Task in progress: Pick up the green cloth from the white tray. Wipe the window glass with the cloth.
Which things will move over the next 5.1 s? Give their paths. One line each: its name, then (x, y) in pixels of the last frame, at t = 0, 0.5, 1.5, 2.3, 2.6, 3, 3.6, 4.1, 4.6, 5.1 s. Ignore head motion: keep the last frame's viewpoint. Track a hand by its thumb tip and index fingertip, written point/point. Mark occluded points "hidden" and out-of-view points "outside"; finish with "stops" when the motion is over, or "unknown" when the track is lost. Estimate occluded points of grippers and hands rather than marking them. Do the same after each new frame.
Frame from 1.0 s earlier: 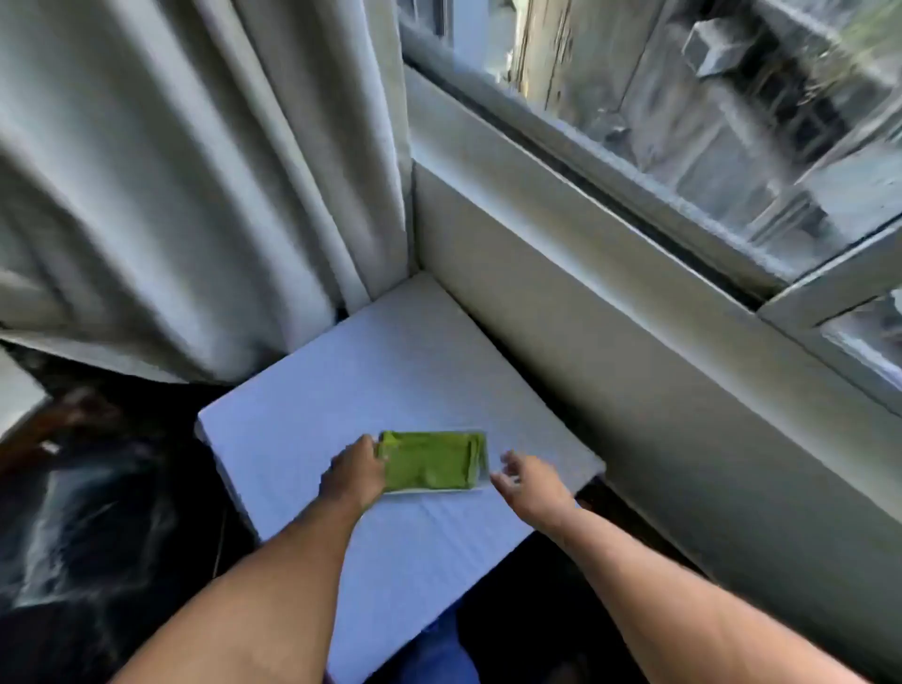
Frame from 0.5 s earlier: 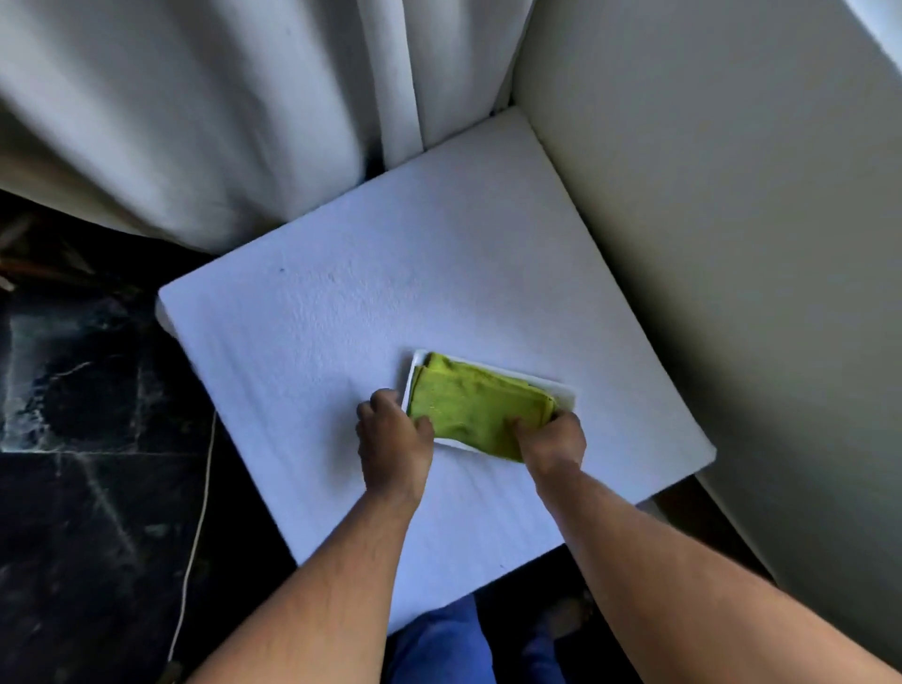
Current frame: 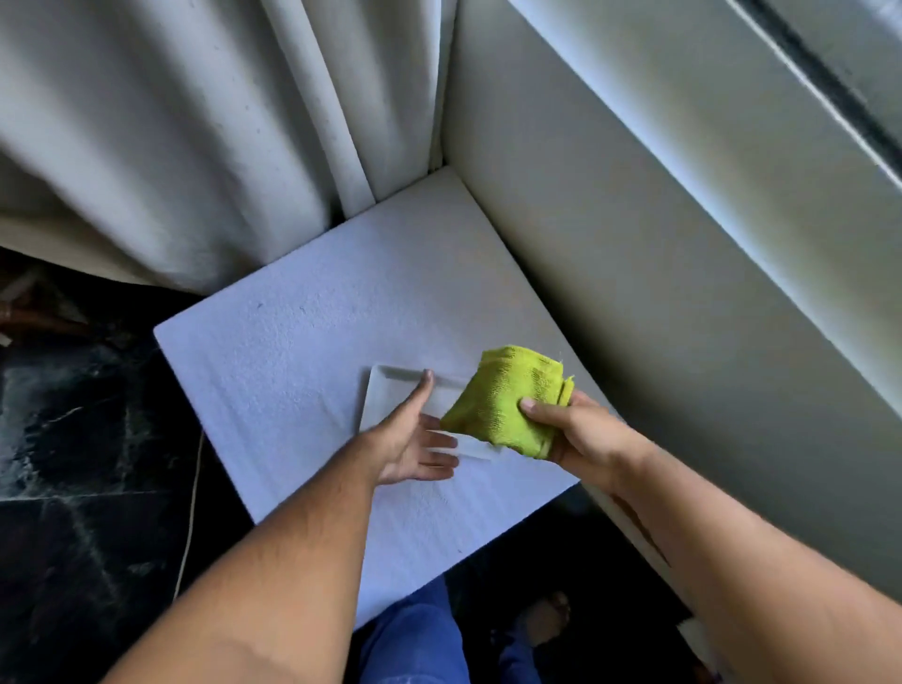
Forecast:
left hand: (433, 372)/(461, 430) outside unknown

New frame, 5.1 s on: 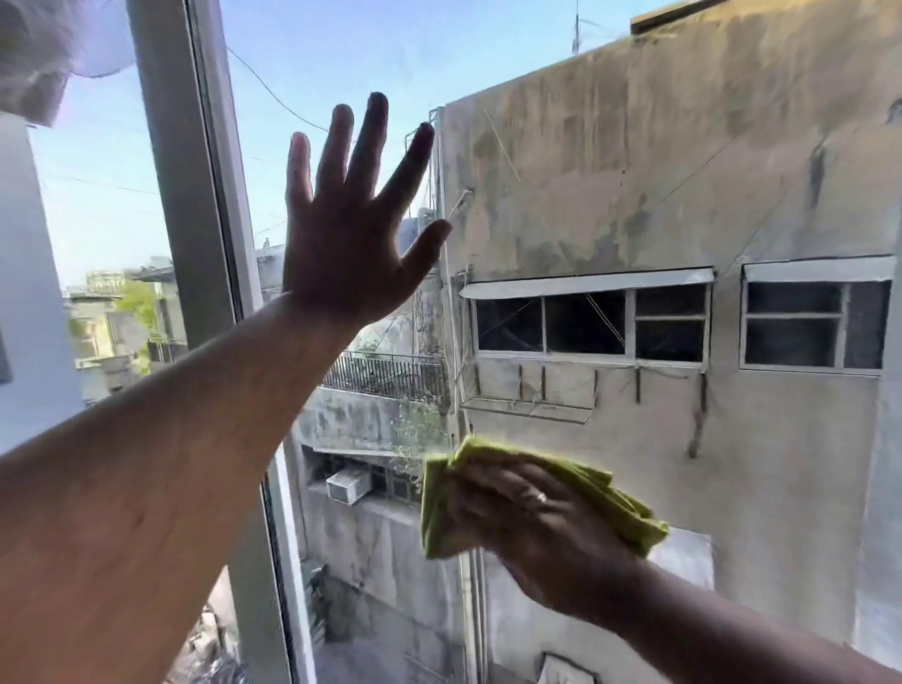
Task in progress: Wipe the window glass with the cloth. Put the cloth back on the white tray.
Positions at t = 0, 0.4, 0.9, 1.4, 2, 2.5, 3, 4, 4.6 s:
folded green cloth: (533, 501) (533, 450) (511, 397) (474, 425) (604, 354) (546, 400) (637, 397) outside outside
left hand: (442, 213)/(416, 124) (443, 214)/(414, 122) (437, 209)/(414, 121) (434, 212)/(414, 129) (479, 200)/(448, 98) (496, 221)/(482, 136) (500, 222)/(485, 142) outside unknown
right hand: (476, 514)/(450, 485) (487, 459)/(468, 429) (463, 422)/(434, 365) (424, 448)/(382, 402) (560, 377)/(524, 328) (503, 441)/(452, 399) (616, 396)/(586, 341) outside outside

